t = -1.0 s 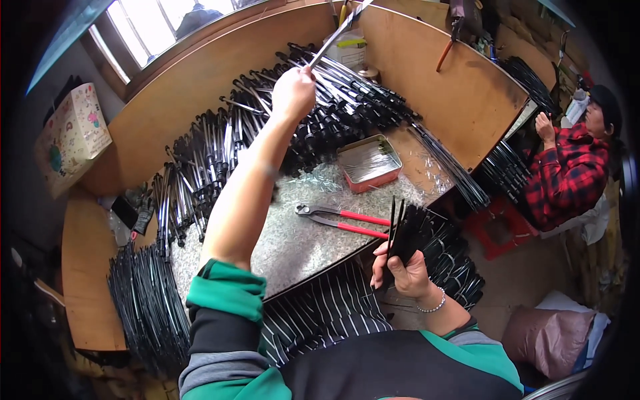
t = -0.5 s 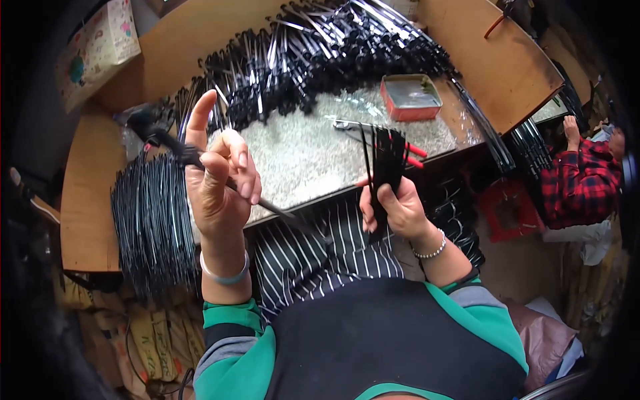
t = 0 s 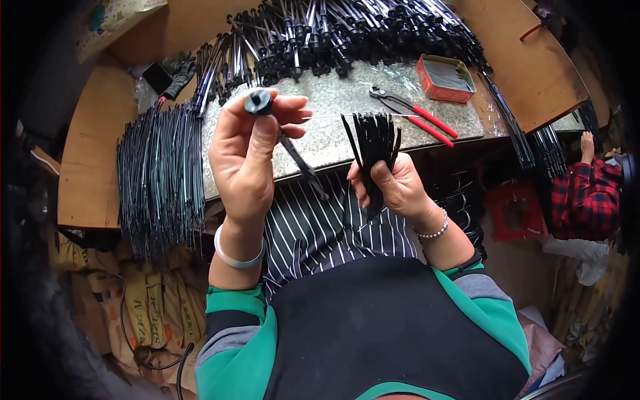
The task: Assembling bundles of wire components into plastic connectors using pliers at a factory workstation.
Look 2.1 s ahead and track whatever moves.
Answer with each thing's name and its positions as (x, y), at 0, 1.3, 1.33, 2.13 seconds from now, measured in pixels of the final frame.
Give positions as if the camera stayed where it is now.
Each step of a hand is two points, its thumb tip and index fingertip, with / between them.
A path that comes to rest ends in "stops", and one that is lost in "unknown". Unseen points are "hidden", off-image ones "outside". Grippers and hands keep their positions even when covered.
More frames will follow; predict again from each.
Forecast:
umbrella shaft with black plastic notch: (285, 143) (328, 151) (329, 152) (341, 147)
bundle of black umbrella ribs threaded on wire: (375, 160) (357, 141) stops
left hand: (268, 118)/(272, 85) (315, 113)/(308, 83) (316, 112)/(309, 83) (319, 109)/(341, 87)
right hand: (379, 163)/(354, 180) (356, 147)/(333, 154) (353, 148)/(333, 154) (351, 147)/(337, 133)

